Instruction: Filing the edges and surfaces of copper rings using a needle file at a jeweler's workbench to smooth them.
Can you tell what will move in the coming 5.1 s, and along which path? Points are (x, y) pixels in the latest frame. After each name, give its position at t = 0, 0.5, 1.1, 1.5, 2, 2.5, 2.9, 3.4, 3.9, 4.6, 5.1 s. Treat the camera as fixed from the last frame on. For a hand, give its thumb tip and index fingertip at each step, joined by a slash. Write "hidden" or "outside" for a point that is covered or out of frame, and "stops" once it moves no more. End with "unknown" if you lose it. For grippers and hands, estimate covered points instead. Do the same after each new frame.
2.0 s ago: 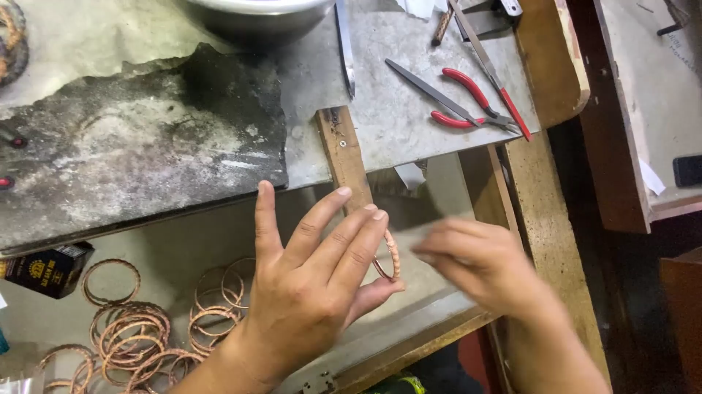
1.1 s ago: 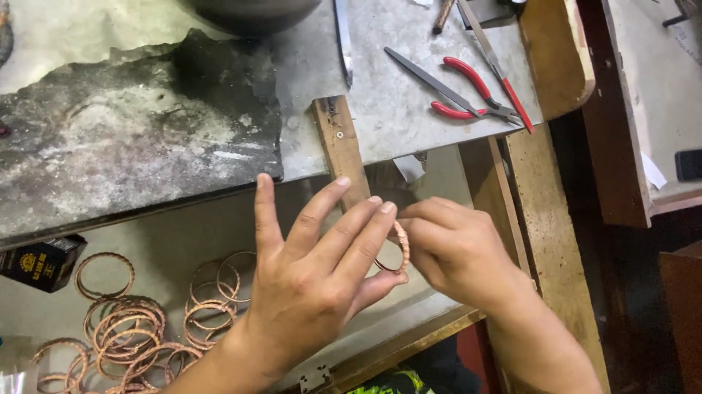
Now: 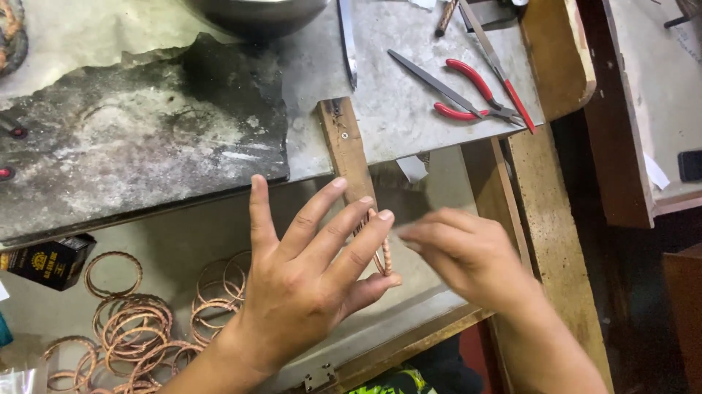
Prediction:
thin needle file: hidden hidden (404, 243) (424, 258) (421, 251) (407, 245) (396, 240) (415, 247) (389, 231) (401, 243) (411, 252)
left hand: (406, 277)/(389, 219) (396, 285)/(371, 220) (407, 281)/(403, 230) (399, 261)/(406, 225) (404, 264)/(392, 224) (404, 266)/(394, 216) (407, 267)/(391, 209) (407, 267)/(387, 209) (400, 270)/(383, 212) (395, 268)/(381, 218) (399, 271)/(376, 218)
right hand: (414, 244)/(400, 235) (427, 249)/(414, 241) (425, 245)/(408, 237) (471, 263)/(450, 257) (467, 257)/(447, 253) (408, 232)/(396, 239) (410, 233)/(401, 236) (456, 254)/(437, 247) (407, 235)/(396, 231) (406, 234)/(394, 231) (451, 263)/(434, 251)

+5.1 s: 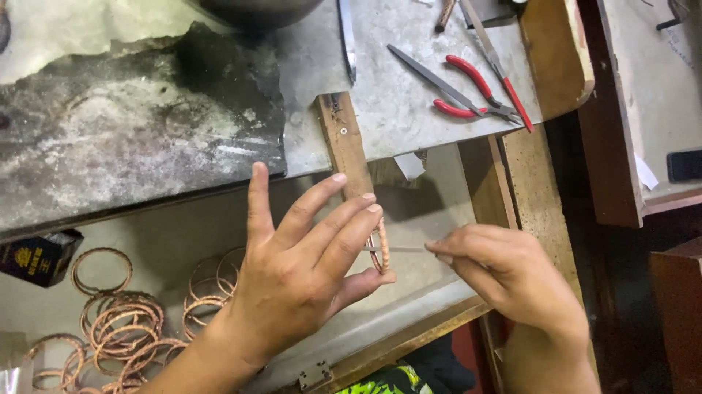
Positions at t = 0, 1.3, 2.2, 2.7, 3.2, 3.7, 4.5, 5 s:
thin needle file: (408, 250) hidden (425, 254) (418, 245) (412, 246) (407, 247) stops
left hand: (398, 269)/(375, 215) (403, 275)/(404, 219) (400, 260)/(414, 230) (399, 258)/(413, 226) (398, 260)/(401, 216) (396, 258)/(395, 218) (401, 265)/(394, 215) (403, 261)/(397, 208)
right hand: (448, 261)/(432, 249) (410, 234)/(397, 233) (486, 268)/(453, 255) (473, 254)/(440, 244) (410, 231)/(398, 228) (436, 259)/(420, 244) (444, 265)/(429, 254) (410, 227)/(395, 226)

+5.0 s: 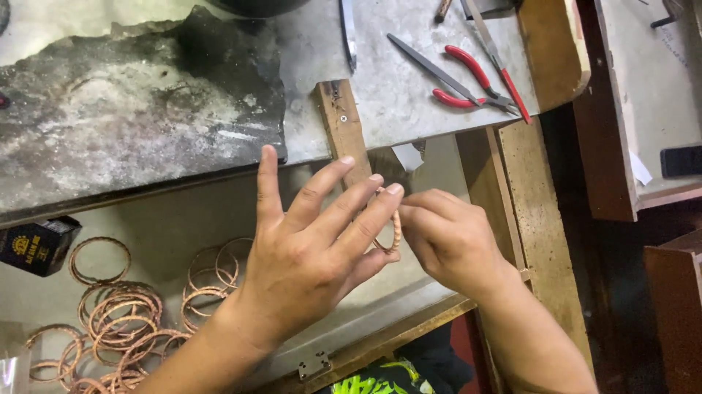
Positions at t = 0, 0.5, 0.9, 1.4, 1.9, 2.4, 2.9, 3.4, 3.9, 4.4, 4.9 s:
thin needle file: (407, 238) (407, 239) (405, 240) (411, 233) (416, 227) (420, 247) (417, 237) (413, 231) (408, 225) (406, 225) hidden
left hand: (403, 246)/(397, 192) (403, 255)/(397, 197) (405, 254)/(397, 204) (400, 255)/(392, 206) (397, 256)/(393, 225) (394, 243)/(403, 223) (405, 243)/(412, 208) (400, 241)/(406, 199) (400, 241)/(403, 194) (402, 247)/(401, 194) (403, 252)/(397, 195)
right hand: (409, 215)/(394, 214) (440, 254)/(421, 235) (441, 252)/(420, 236) (412, 225)/(395, 223) (464, 251)/(453, 240) (458, 256)/(443, 250) (453, 240)/(438, 237) (409, 212)/(406, 219) (437, 234)/(416, 222) (432, 226)/(415, 223) (409, 226)/(398, 219)

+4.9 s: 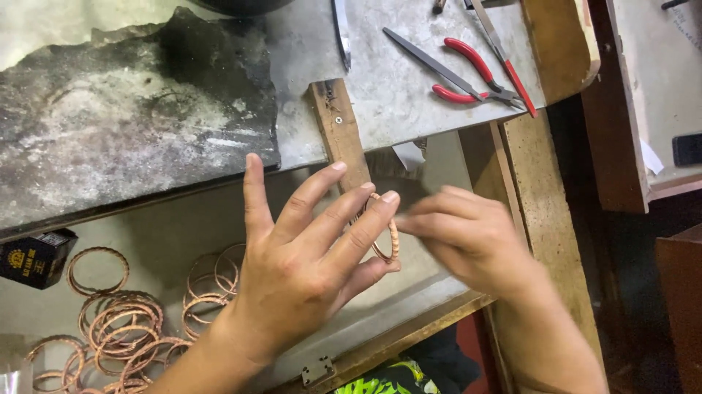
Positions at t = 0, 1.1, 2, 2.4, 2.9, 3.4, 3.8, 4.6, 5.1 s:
left hand: (401, 260)/(392, 201) (403, 254)/(387, 193) (401, 260)/(403, 212) (391, 247)/(400, 224) (394, 251)/(393, 218) (391, 251)/(388, 211) (396, 248)/(398, 205) (399, 251)/(397, 203) (405, 258)/(393, 192)
right hand: (408, 229)/(396, 223) (442, 240)/(425, 232) (436, 235)/(415, 232) (437, 240)/(421, 236) (452, 248)/(435, 241) (408, 221)/(391, 228) (407, 228)/(397, 230) (447, 245)/(434, 240) (405, 214)/(391, 217)

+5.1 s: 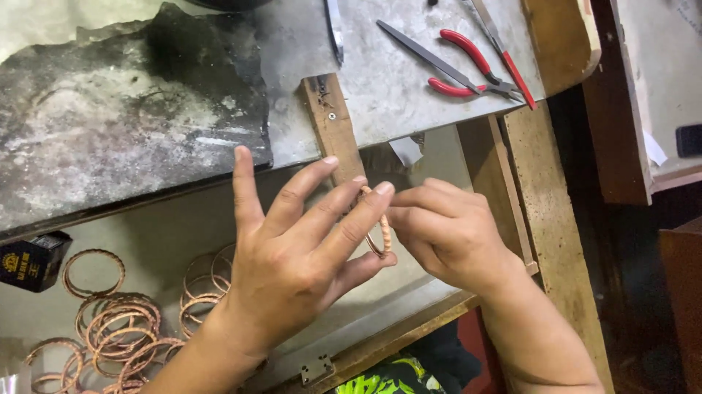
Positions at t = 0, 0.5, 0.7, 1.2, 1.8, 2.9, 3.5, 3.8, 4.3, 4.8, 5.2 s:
thin needle file: (406, 236) (404, 235) (381, 223) (400, 239) (405, 238) hidden (394, 223) (399, 229) (387, 224) (385, 220) (384, 217)
left hand: (399, 258)/(387, 190) (397, 262)/(376, 197) (395, 262)/(370, 198) (397, 267)/(376, 203) (402, 263)/(379, 196) (405, 258)/(392, 186) (404, 265)/(383, 184) (401, 268)/(377, 188) (403, 268)/(373, 192) (407, 261)/(377, 186) (406, 262)/(370, 185)
right hand: (401, 212)/(386, 216) (447, 240)/(433, 233) (404, 224)/(389, 220) (431, 248)/(420, 238) (442, 244)/(430, 237) (399, 223)/(395, 221) (419, 228)/(405, 217) (424, 236)/(412, 225) (404, 233)/(392, 219) (404, 222)/(393, 213) (401, 217)/(390, 214)

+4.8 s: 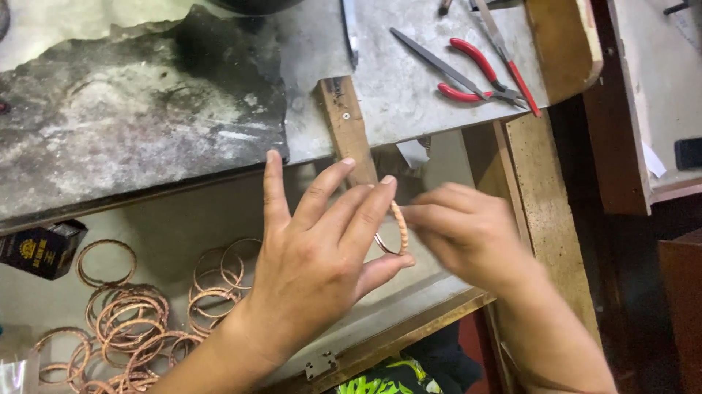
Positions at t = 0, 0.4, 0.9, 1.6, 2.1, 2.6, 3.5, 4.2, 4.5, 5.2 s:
textured copper ring: (394, 224) (388, 220) (388, 220) (388, 219) (388, 220) (392, 219) (384, 219) (378, 224) (383, 225) (393, 224)
thin needle file: (393, 219) (392, 215) (397, 212) (394, 211) (396, 212) (399, 211) (406, 217) (397, 220) (393, 218) (408, 229)
left hand: (415, 257)/(388, 183) (414, 258)/(381, 182) (413, 260)/(384, 179) (413, 255)/(384, 180) (412, 256)/(386, 179) (420, 254)/(387, 180) (411, 257)/(381, 181) (399, 270)/(381, 188) (403, 266)/(383, 187) (416, 263)/(392, 184)
right hand: (411, 221)/(400, 212) (408, 216)/(398, 213) (416, 216)/(403, 209) (414, 219)/(404, 210) (423, 204)/(407, 203) (427, 207)/(410, 202) (435, 221)/(419, 213) (422, 223)/(409, 213) (413, 222)/(400, 211) (430, 230)/(416, 222)

